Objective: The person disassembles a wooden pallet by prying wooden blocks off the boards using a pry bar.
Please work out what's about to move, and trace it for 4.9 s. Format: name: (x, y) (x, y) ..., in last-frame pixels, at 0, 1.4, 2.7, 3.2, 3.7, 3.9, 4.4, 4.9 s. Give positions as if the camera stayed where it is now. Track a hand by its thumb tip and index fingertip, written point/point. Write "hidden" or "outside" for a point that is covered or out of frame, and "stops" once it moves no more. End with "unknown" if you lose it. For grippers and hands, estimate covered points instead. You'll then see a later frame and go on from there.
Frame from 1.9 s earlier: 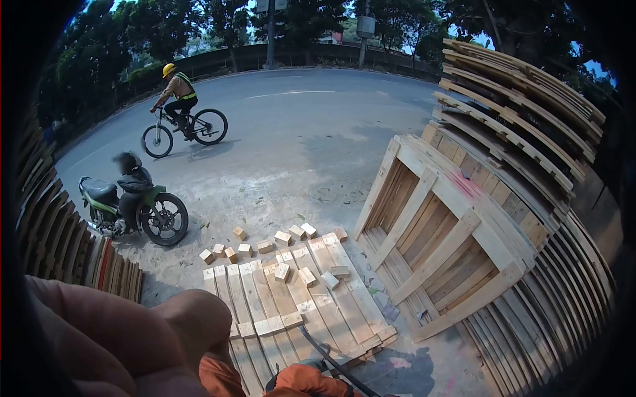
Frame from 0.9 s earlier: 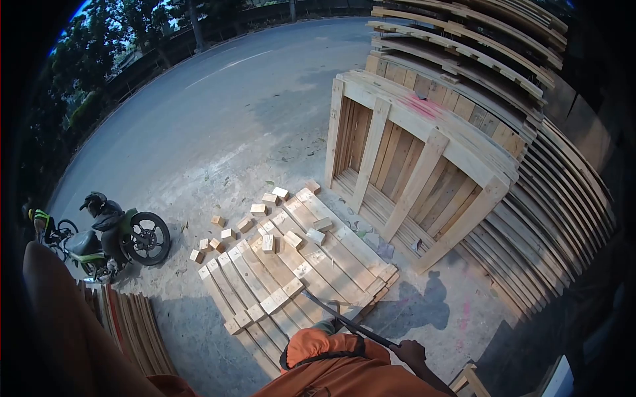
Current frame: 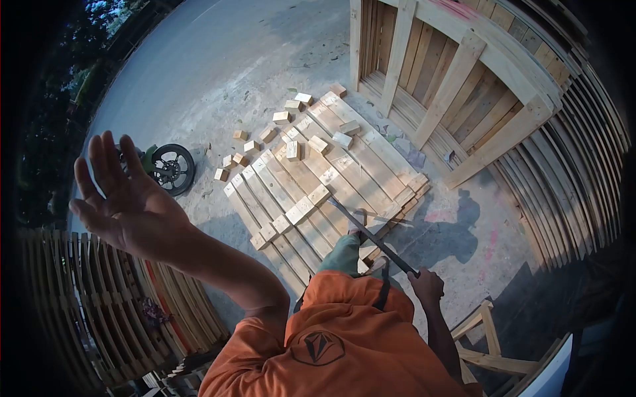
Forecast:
long metal pry bar: (376, 240) (373, 240) hidden (366, 229) (372, 244) (379, 243) (373, 228) (373, 249)
small wooden block: (319, 196) (319, 196) hidden (317, 181) (319, 190) (321, 190) (326, 180) (324, 183)
left hand: (99, 224)/(100, 180) (380, 240)/(379, 247) unknown
right hand: (411, 274)/(422, 278) (414, 290)/(423, 294) unknown

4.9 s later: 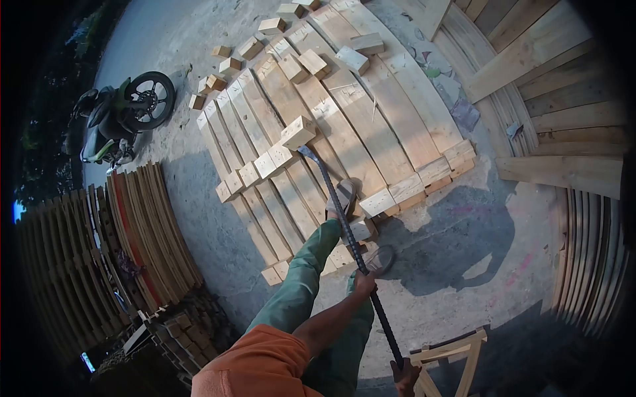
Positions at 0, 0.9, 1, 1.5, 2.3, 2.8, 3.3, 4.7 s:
long metal pry bar: (358, 256) (345, 249) (345, 249) (348, 283) (347, 255) (328, 259) (314, 266) hidden
small wooden block: (298, 133) (283, 128) (281, 129) (286, 134) (295, 130) (289, 124) (280, 119) (255, 93)
left hand: (375, 271)/(370, 274) (360, 252)/(357, 255) (360, 252)/(357, 254) (362, 278)/(358, 284) (358, 252)/(356, 259) (339, 243)/(334, 249) (325, 249)/(319, 254) unknown
right hand: (393, 363)/(401, 366) (371, 350)/(381, 354) (372, 355)/(382, 359) outside (380, 373)/(389, 374) (336, 387)/(348, 390) outside unknown

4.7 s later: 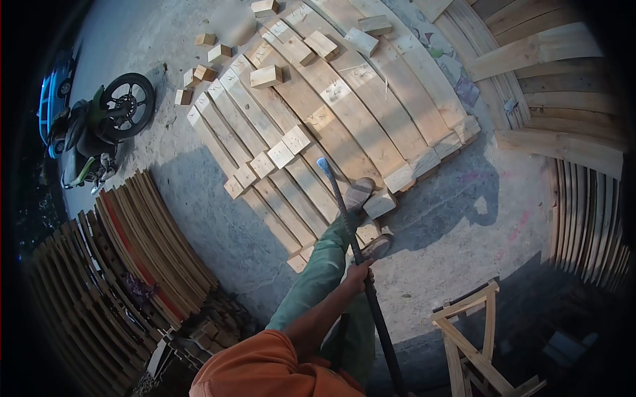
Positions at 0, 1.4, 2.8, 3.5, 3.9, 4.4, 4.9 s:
long metal pry bar: hidden (371, 275) (372, 241) (364, 302) (339, 287) (340, 295) (352, 261)
small wooden block: (296, 140) (319, 159) (306, 144) (262, 124) stops

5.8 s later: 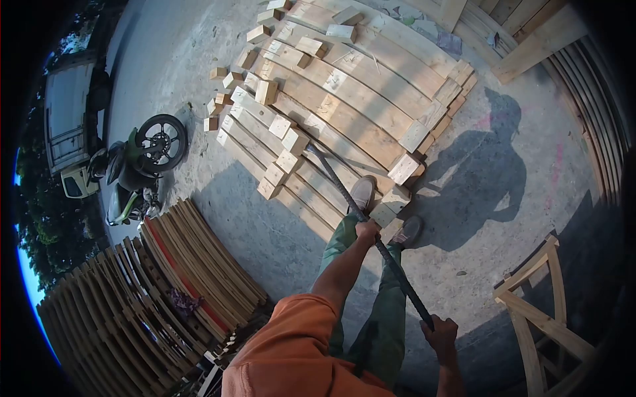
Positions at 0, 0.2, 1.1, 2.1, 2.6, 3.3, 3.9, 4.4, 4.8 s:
long metal pry bar: (376, 238) (360, 241) (372, 232) (318, 241) (333, 243) (355, 265) (336, 265) (334, 260) (361, 241)
small wooden block: (295, 141) (288, 142) (291, 139) (292, 116) stops
left hand: (373, 217)/(371, 225) (364, 220)/(362, 229) (376, 218)/(373, 222) (339, 241)/(336, 247) (347, 238)/(344, 242) (363, 251)/(360, 254) (343, 246)/(341, 250) (344, 243)/(342, 248) (371, 239)/(366, 242)
right hand: (419, 325)/(431, 326) (398, 336)/(410, 338) (423, 320)/(432, 318) (330, 363)/(350, 368) (367, 357)/(380, 355) (392, 355)/(401, 355) (363, 352)/(374, 354) (363, 348)/(374, 352) (409, 316)/(418, 320)

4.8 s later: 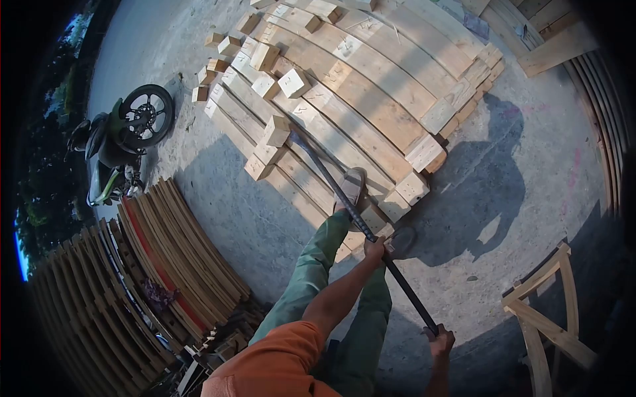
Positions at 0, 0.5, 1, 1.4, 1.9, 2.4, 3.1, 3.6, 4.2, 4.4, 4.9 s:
long metal pry bar: (370, 236) (337, 266) (294, 282) (306, 262) (281, 262) (321, 232) (301, 304) (259, 285) (263, 282) (314, 271) (292, 295)
small wooden block: (276, 131) (243, 130) (254, 120) stops
small wooden block: (266, 152) (266, 152) (266, 152) (266, 152) (261, 147) (276, 141) (275, 116) stops
left hand: (382, 235)/(376, 238) (347, 250)/(342, 252) (320, 255)/(316, 263) (323, 258)/(320, 260) (300, 245)/(296, 249) (332, 225)/(329, 230) (315, 273)/(314, 278) (284, 262)/(280, 266) (283, 272)/(280, 275) (323, 273)/(324, 274) (304, 271)/(303, 273)
right hand: (424, 331)/(435, 335) (388, 387)/(403, 388) outside (335, 395)/outside (286, 391)/(303, 396) (379, 332)/(392, 338) outside outside (278, 392)/(290, 396) (350, 367)/(361, 371) (315, 386)/(328, 393)

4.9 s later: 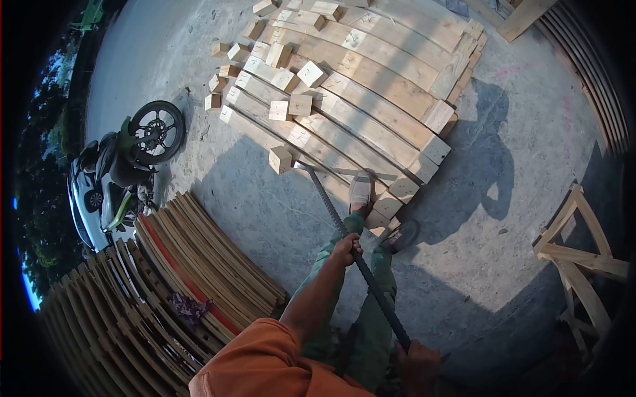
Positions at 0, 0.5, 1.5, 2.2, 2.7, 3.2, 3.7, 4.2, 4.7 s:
long metal pry bar: (356, 254) (352, 220) (249, 224) outside outside (295, 89) (208, 248) (218, 220) (242, 200)
small wooden block: (280, 159) (289, 148) (276, 154) stops
left hand: (358, 235)/(357, 237) (355, 213)/(353, 215) (270, 175)/(258, 176) outside outside (404, 93)/(412, 83) (259, 223)/(260, 223) (241, 195)/(242, 196) (259, 188)/(260, 185)
right hand: (400, 345)/(416, 348) (413, 290)/(427, 292) unknown

